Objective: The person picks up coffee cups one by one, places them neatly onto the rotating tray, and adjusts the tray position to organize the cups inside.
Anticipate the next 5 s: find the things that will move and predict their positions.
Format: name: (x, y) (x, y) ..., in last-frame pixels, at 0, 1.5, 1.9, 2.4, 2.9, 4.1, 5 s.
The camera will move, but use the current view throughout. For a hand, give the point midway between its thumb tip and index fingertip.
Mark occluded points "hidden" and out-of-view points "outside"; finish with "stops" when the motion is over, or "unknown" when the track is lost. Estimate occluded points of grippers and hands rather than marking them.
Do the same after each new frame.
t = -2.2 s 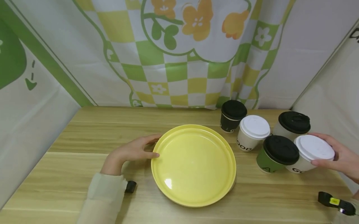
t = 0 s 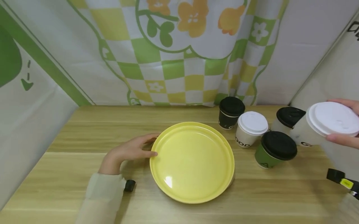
white cup with white lid: (324, 125) (244, 128) (230, 136) (216, 147) (207, 157) (195, 171) (195, 171)
right hand: (317, 114) (238, 124) (223, 133) (209, 144) (199, 155) (188, 169) (189, 166)

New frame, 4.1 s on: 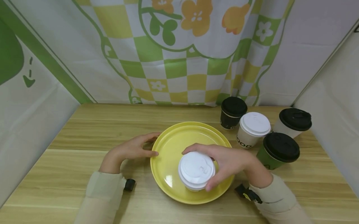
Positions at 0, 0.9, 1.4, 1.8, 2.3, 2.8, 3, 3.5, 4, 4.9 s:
right hand: (189, 169) (191, 166) (206, 153) (221, 147) (246, 138) (271, 133) (274, 135) (281, 139) (280, 142) (274, 145)

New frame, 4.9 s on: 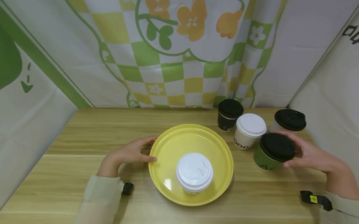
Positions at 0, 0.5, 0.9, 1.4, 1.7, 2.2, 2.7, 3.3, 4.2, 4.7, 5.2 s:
white cup with white lid: (194, 174) (194, 174) (194, 174) (194, 174) (194, 174) (194, 174) (194, 174) (194, 173) (192, 173) (189, 174) (186, 173)
green cup with black lid: (274, 152) (273, 152) (274, 151) (273, 152) (273, 153) (273, 153) (271, 153) (265, 152) (259, 151) (255, 150) (256, 151)
right hand: (270, 145) (269, 146) (270, 146) (270, 146) (270, 147) (269, 147) (266, 148) (262, 147) (257, 145) (253, 145) (252, 145)

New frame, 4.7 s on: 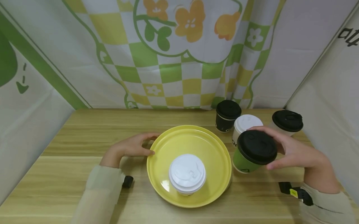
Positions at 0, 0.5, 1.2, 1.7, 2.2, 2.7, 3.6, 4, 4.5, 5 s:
white cup with white lid: (187, 175) (185, 175) (183, 174) (184, 174) (182, 173) (180, 173) (176, 172) (175, 171) stops
green cup with black lid: (254, 152) (254, 153) (253, 153) (252, 153) (252, 153) (253, 153) (242, 149) (231, 154) (220, 162) (213, 169)
left hand: (156, 143) (157, 141) (151, 144) (147, 153) (148, 151) (149, 149) (152, 145) (153, 144) (155, 142) (156, 142)
right hand: (251, 146) (250, 146) (250, 147) (248, 148) (248, 148) (249, 147) (239, 145) (227, 149) (216, 158) (210, 165)

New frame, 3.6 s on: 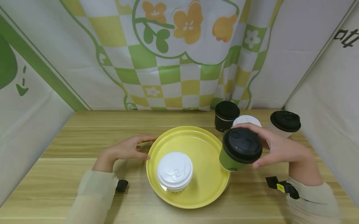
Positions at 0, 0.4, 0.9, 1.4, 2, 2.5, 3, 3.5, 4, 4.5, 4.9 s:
green cup with black lid: (240, 149) (229, 154) (218, 162) (212, 169) (210, 173) stops
right hand: (237, 146) (225, 149) (215, 158) (209, 165) (206, 169) (205, 170) (207, 167) (220, 155) (238, 142) (255, 128) (273, 117)

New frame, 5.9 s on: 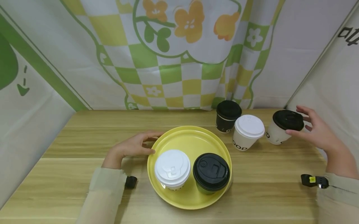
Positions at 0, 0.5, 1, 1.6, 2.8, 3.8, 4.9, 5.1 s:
green cup with black lid: (211, 173) (211, 173) (211, 173) (211, 173) (211, 173) (210, 175) (203, 178) (204, 178)
white cup with black lid: (284, 127) (284, 127) (284, 127) (283, 127) (294, 124) (294, 128) (283, 131) (282, 131)
right hand: (284, 117) (281, 121) (278, 121) (278, 120) (286, 117) (287, 123) (276, 127) (275, 127)

